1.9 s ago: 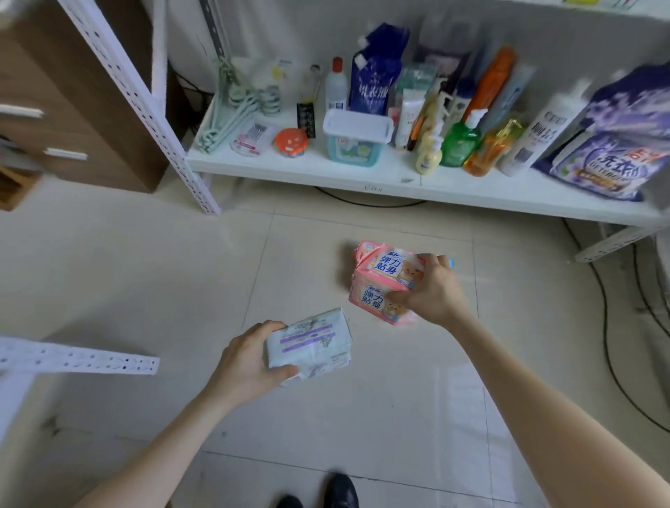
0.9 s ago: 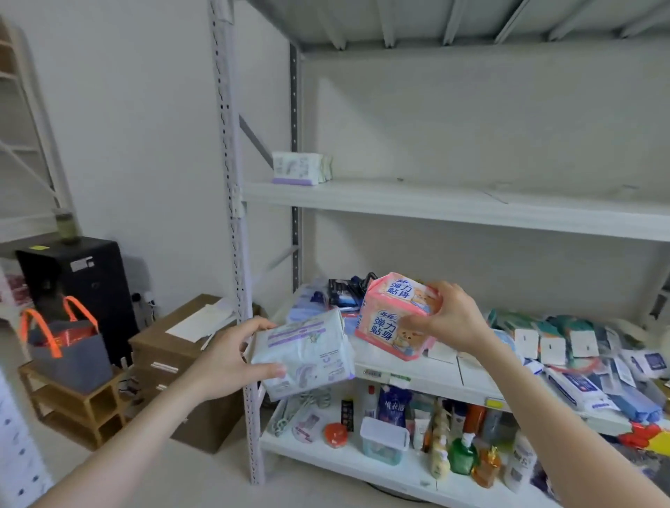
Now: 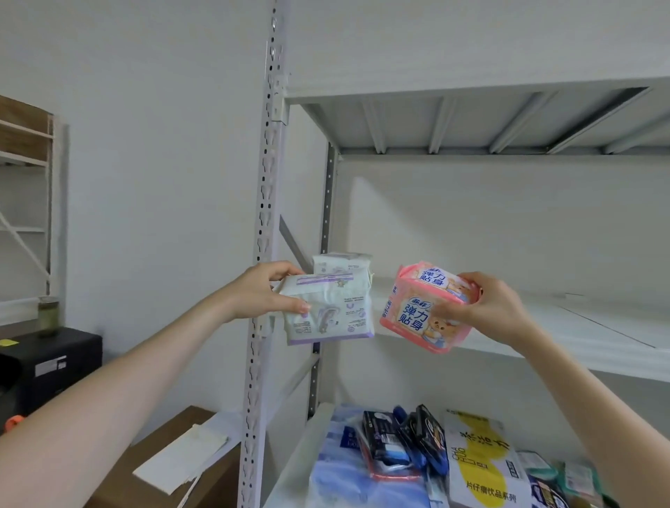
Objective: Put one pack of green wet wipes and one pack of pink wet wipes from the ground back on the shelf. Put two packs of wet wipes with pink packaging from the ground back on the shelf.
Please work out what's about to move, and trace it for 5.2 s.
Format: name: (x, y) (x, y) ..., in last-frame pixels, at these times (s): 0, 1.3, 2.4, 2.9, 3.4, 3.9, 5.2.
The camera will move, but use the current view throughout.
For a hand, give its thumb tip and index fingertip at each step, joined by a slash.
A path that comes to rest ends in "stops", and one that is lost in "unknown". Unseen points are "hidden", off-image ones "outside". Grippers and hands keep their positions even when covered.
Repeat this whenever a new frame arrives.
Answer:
pale green and purple wipes pack: (328, 307) (337, 280) stops
pink wipes pack with bear print: (429, 307) (414, 281) (406, 257) (394, 273) stops
left hand: (309, 309)/(310, 281) (349, 278)/(355, 251) (392, 250)/(396, 236) (380, 265)/(384, 255) (382, 263)/(381, 252) (396, 247)/(393, 227) outside
right hand: (431, 312)/(447, 294) (416, 284)/(432, 268) (414, 256)/(415, 248) (402, 272)/(402, 266) (397, 268)/(407, 255) (421, 260)/(429, 238) outside

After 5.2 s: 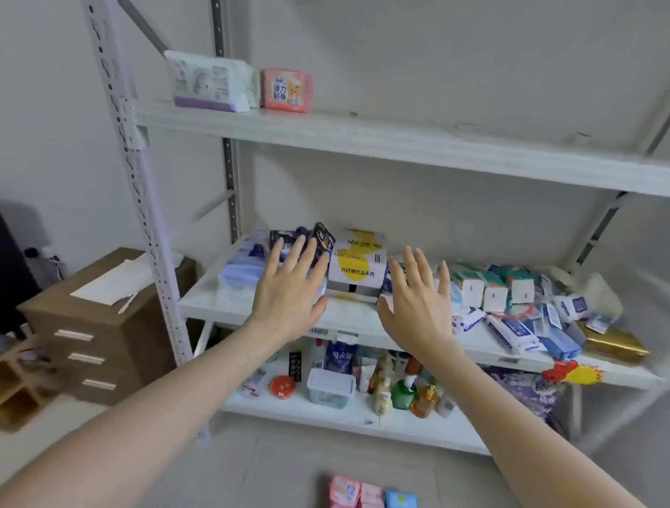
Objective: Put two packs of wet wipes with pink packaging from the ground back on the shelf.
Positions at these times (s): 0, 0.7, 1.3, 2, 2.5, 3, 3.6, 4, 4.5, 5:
pink wipes pack with bear print: (344, 490) (344, 490) (344, 490) (344, 490) (347, 490) (338, 488) (319, 467) (304, 436) (275, 375) (219, 272)
pink wipes pack with bear print: hidden outside outside outside outside outside outside (341, 472) (331, 407) (309, 298)
left hand: (330, 291)/(325, 247) outside/(336, 469) (322, 500)/(323, 469) (331, 499)/(337, 469) (335, 501)/(344, 468) (330, 503)/(331, 476) (314, 487)/(310, 460) (299, 455)/(297, 431) (263, 395)/(266, 360) (192, 287)/(211, 242)
right hand: (378, 295)/(392, 255) outside/(403, 487) outside/(377, 502) outside/(356, 507) outside outside outside/(356, 505) (342, 489)/(355, 461) (336, 415)/(350, 381) (322, 300)/(332, 261)

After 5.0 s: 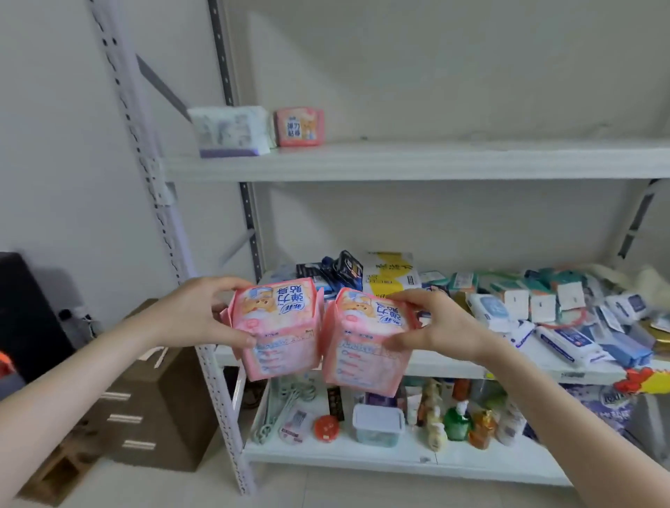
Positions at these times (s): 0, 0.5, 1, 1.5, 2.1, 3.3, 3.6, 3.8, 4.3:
pink wipes pack with bear print: (276, 327) (261, 211) (298, 118) (301, 103) (309, 132) (316, 128) stops
pink wipes pack with bear print: (367, 341) (366, 221) (378, 126) (334, 100) (325, 116) (289, 132) stops
left hand: (253, 348)/(261, 295) (222, 207)/(237, 157) (272, 100)/(277, 66) (274, 79)/(278, 62) (290, 109)/(293, 100) (267, 119)/(282, 121) (264, 118)/(281, 114) (263, 122)/(281, 115) (271, 118)/(280, 116)
right hand: (384, 343)/(384, 298) (384, 217)/(382, 182) (397, 122)/(392, 101) (355, 94)/(349, 81) (342, 109)/(338, 101) (294, 121)/(301, 107) (291, 121)/(300, 107) (291, 121)/(300, 105) (294, 118)/(310, 96)

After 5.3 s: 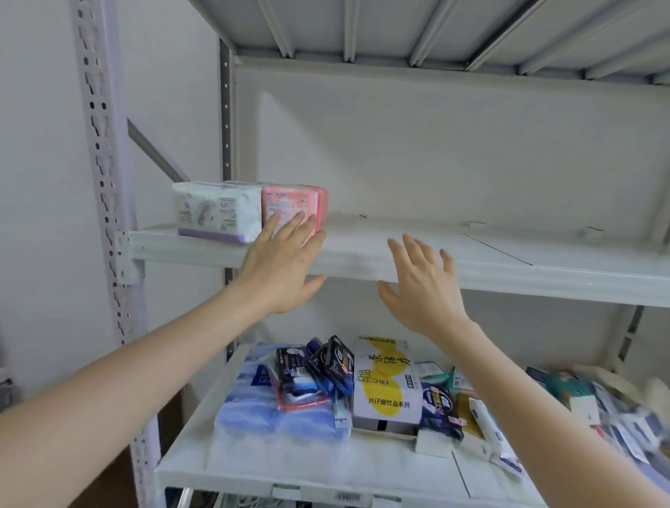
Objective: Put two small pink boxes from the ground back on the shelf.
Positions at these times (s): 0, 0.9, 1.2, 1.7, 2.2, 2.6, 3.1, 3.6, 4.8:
left hand: (327, 271)/(324, 222) outside outside outside outside outside outside outside outside
right hand: (379, 277)/(393, 238) outside outside outside outside outside outside outside outside

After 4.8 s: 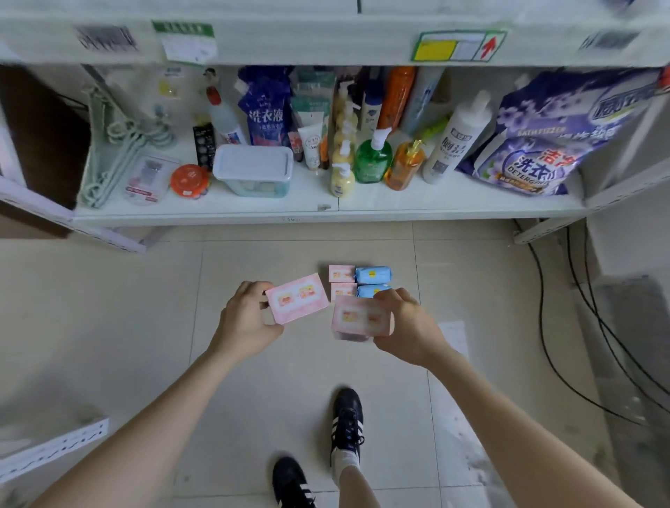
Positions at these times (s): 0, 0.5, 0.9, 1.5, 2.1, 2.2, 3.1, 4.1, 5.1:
small pink box: (361, 317) (313, 273) hidden hidden hidden hidden hidden hidden hidden
small pink box: (297, 299) (81, 233) hidden hidden hidden hidden hidden hidden hidden
left hand: (280, 326)/(278, 294) (62, 313)/(57, 200) unknown
right hand: (375, 332)/(377, 298) (348, 322)/(340, 210) unknown

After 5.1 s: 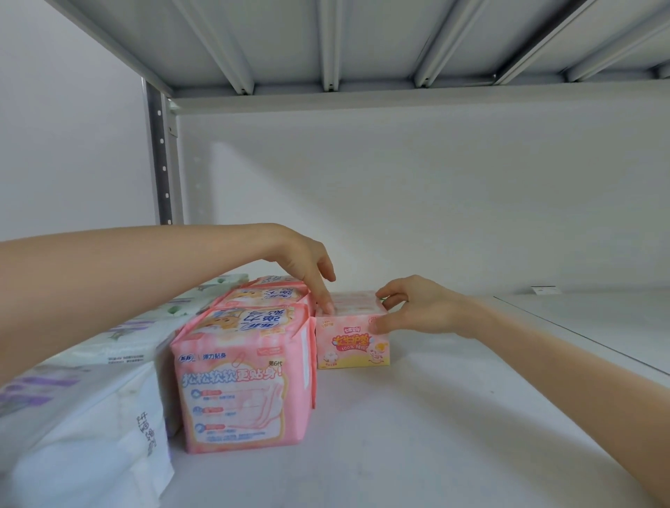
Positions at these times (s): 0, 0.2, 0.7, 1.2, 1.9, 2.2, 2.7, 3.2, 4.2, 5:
left hand: (335, 307)/(334, 276) (346, 298)/(337, 264) (404, 320)/(369, 298) outside/(471, 450) unknown
right hand: (366, 325)/(373, 297) (366, 321)/(379, 282) (451, 339)/(450, 282) outside/(622, 409) unknown

